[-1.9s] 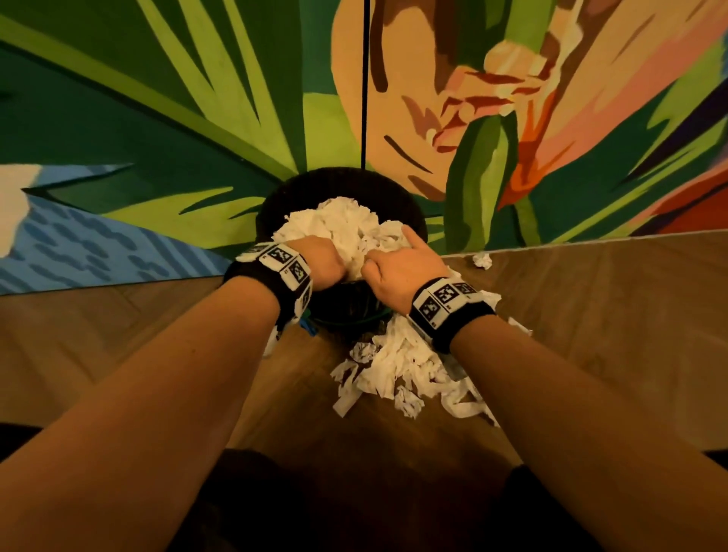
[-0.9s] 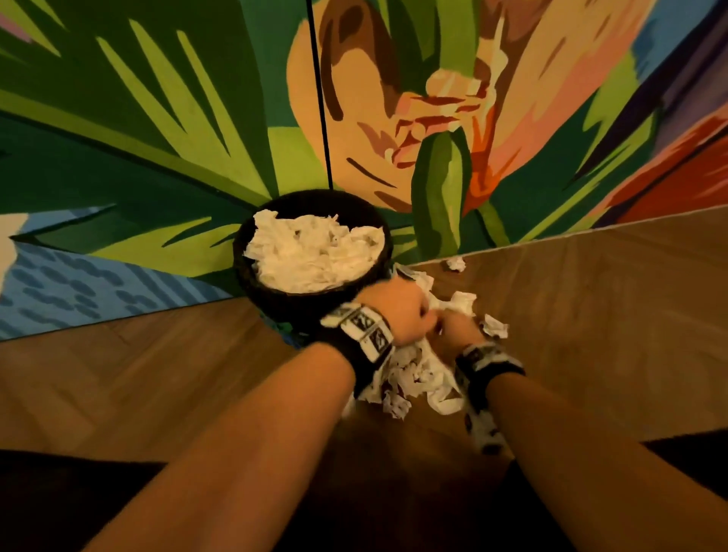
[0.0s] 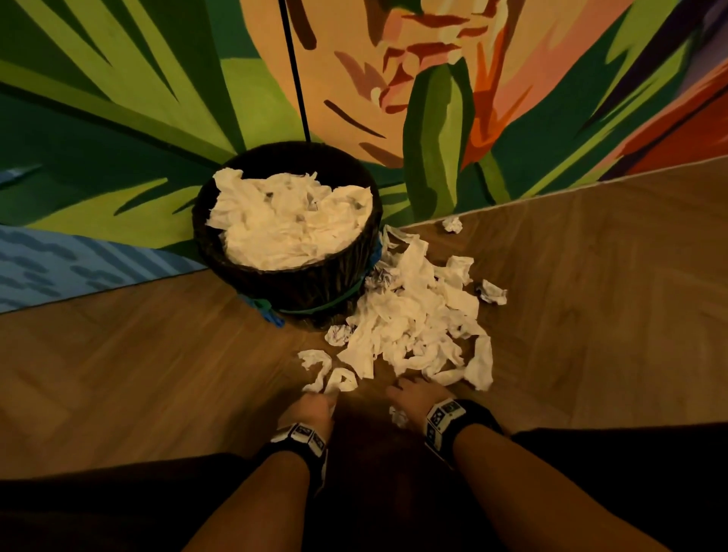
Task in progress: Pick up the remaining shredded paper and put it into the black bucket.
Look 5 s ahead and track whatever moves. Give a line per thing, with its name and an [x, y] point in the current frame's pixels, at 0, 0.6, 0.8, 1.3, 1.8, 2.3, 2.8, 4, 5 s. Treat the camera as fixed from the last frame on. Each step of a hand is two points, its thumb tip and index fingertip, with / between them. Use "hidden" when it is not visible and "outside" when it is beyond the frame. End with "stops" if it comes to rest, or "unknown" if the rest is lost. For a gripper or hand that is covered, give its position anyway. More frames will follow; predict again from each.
white paper strips: [323, 371] [324, 371] [322, 370] [325, 365] [328, 369] [298, 293] [259, 193] hidden hidden
crumpled white paper scraps: [398, 415] [420, 384] [441, 394] [443, 381] [460, 329] [431, 264] [372, 187] hidden hidden
left hand: [330, 404]/[336, 388] [322, 374]/[327, 371] [324, 382]/[313, 367] [321, 374]/[323, 381] [330, 366]/[326, 359] [419, 264]/[379, 301] [259, 191]/[265, 170] [304, 237]/[288, 251] [422, 305]/[413, 317]
right hand: [402, 421]/[389, 390] [413, 391]/[414, 374] [435, 401]/[435, 389] [441, 392]/[437, 372] [449, 331]/[443, 331] [434, 237]/[438, 247] [381, 173]/[371, 163] [330, 239]/[356, 267] [421, 321]/[417, 314]

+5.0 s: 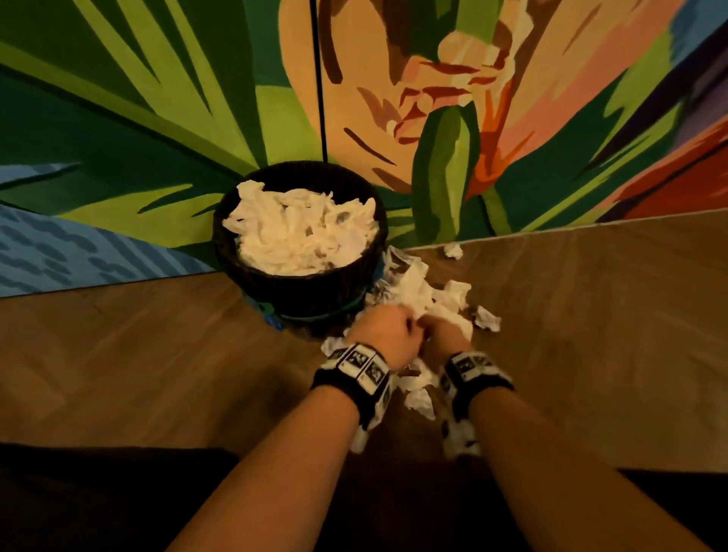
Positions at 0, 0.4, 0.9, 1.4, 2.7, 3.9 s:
white paper strips: hidden [342, 383] [330, 356] hidden [364, 344] hidden
crumpled white paper scraps: [420, 403] [421, 425] [424, 388] [413, 401] [401, 378] [352, 231]
left hand: [418, 322]/[409, 333] [348, 420]/[349, 394] [324, 392]/[329, 386] [338, 375]/[337, 392] [353, 328]/[374, 333] [307, 248]/[288, 276]
right hand: [417, 339]/[414, 332] [418, 431]/[422, 420] [422, 396]/[419, 372] [413, 408]/[416, 386] [392, 359]/[390, 353] [351, 252]/[348, 243]

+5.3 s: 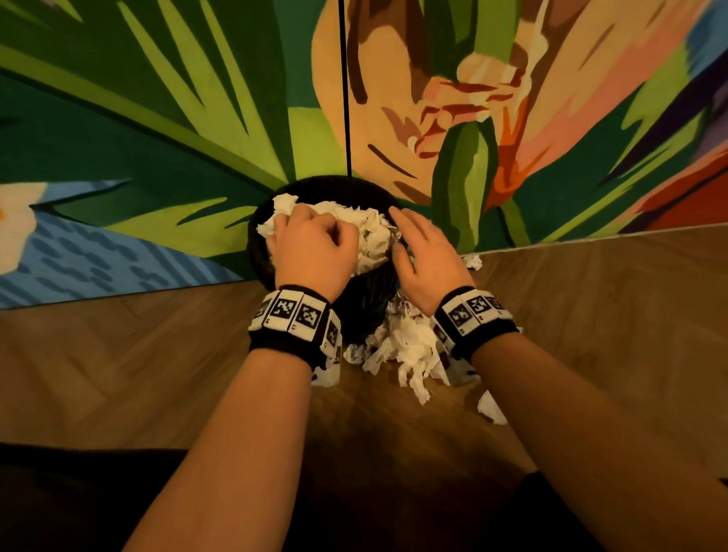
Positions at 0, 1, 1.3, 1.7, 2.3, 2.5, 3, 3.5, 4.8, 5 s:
handful of shredded white paper: [416, 376] [424, 386] [416, 400] [394, 414] [425, 371] [421, 361] [411, 373] [387, 169] hidden hidden
handful of shredded white paper: [491, 407] [471, 385] [473, 392] [493, 394] [465, 401] [471, 378] [482, 316] [421, 208] hidden hidden
left hand: [341, 222]/[339, 247] [429, 397]/[419, 387] [410, 413]/[414, 392] [382, 392]/[387, 392] [410, 367]/[422, 344] [406, 353]/[408, 341] [397, 341]/[411, 350] [380, 125]/[406, 139] [321, 287]/[318, 260] [319, 284]/[316, 257]
right hand: [398, 242]/[396, 208] [481, 403]/[480, 380] [469, 400]/[471, 405] [496, 377]/[492, 363] [452, 392]/[452, 385] [472, 356]/[478, 352] [487, 308]/[476, 295] [444, 170]/[432, 165] [355, 274]/[354, 260] [357, 259]/[348, 257]

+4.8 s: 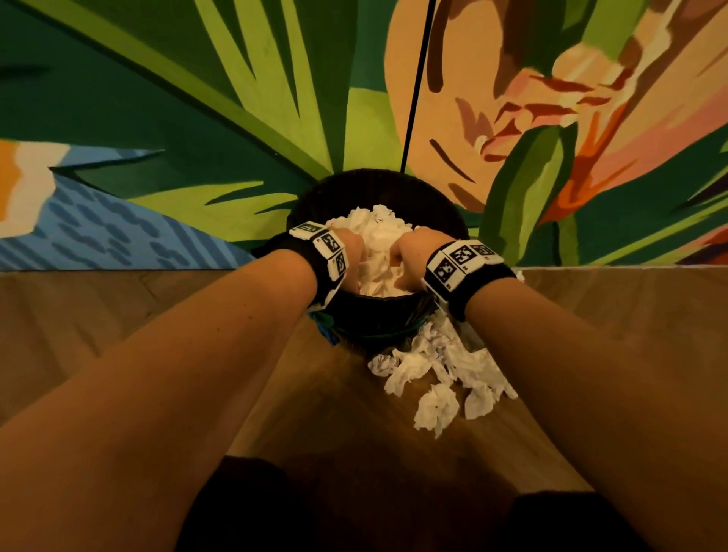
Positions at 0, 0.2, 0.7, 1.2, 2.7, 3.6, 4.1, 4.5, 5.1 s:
white paper wad: [436, 409] [436, 409] [436, 409] [445, 401] [419, 426] [401, 425] [394, 321] [386, 205] hidden
white paper wad: [479, 401] [479, 401] [479, 401] [479, 408] [464, 411] [501, 395] [514, 285] [453, 215] [448, 250]
left hand: [359, 294]/[356, 262] [357, 291]/[353, 259] [392, 210]/[417, 165] [450, 428]/[453, 403] [415, 415]/[420, 399] [400, 429]/[401, 413] [528, 278]/[527, 302] [385, 213]/[382, 191] [389, 277]/[364, 288]
right hand: [398, 283]/[397, 268] [403, 269]/[391, 264] [472, 214]/[451, 184] [474, 418]/[464, 407] [475, 436]/[461, 418] [493, 427]/[492, 393] [520, 276]/[505, 276] [454, 215]/[464, 204] [418, 270]/[411, 264]

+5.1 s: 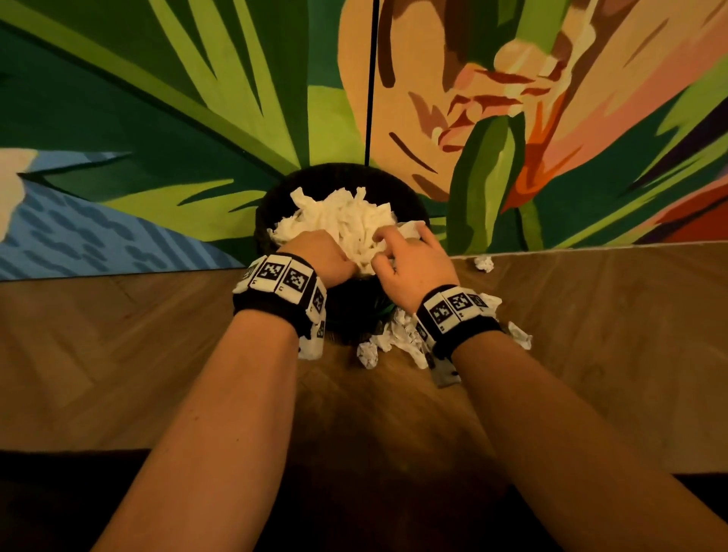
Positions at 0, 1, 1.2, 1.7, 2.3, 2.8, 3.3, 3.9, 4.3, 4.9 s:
crumpled paper ball with scraps: [367, 354] hidden hidden [377, 365] [428, 351] [398, 362] [376, 379] [437, 339] [399, 176] hidden
bunch of white paper scraps: hidden [475, 374] [475, 374] [452, 382] [472, 371] [482, 366] [485, 372] [515, 347] [456, 226] [407, 230]
left hand: [355, 262]/[332, 274] [432, 191]/[435, 197] [490, 317]/[478, 328] [381, 381]/[371, 361] [415, 389]/[435, 356] [398, 406]/[404, 366] [376, 390]/[365, 392] [450, 348]/[449, 347] [399, 182]/[401, 182] [348, 261]/[340, 255]
right hand: [380, 252]/[375, 249] [488, 224]/[477, 207] [490, 306]/[483, 300] [455, 393]/[455, 384] [467, 382]/[461, 370] [474, 379]/[471, 363] [489, 370]/[495, 362] [508, 322]/[502, 316] [452, 215]/[446, 199] [373, 260]/[376, 274]

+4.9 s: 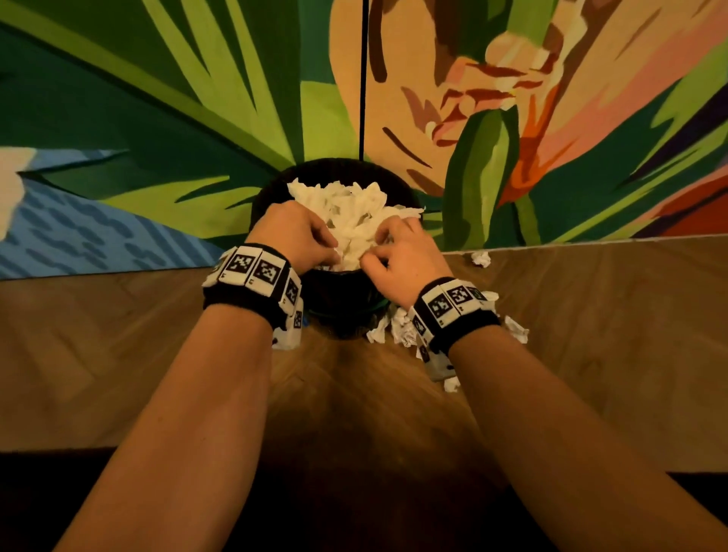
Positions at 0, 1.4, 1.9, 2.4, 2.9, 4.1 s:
white paper strips: hidden hidden [436, 316] [392, 344] [366, 359] [375, 352]
left hand: [341, 255]/[334, 248] [455, 274]/[461, 291] [423, 331]/[428, 287] [384, 333]/[383, 349] [359, 338]/[362, 348] [357, 354]/[356, 349]
right hand: [366, 253]/[370, 268] [482, 283]/[473, 301] [424, 334]/[425, 334] [455, 327]/[458, 336] [456, 341]/[456, 340] [450, 339]/[460, 336]

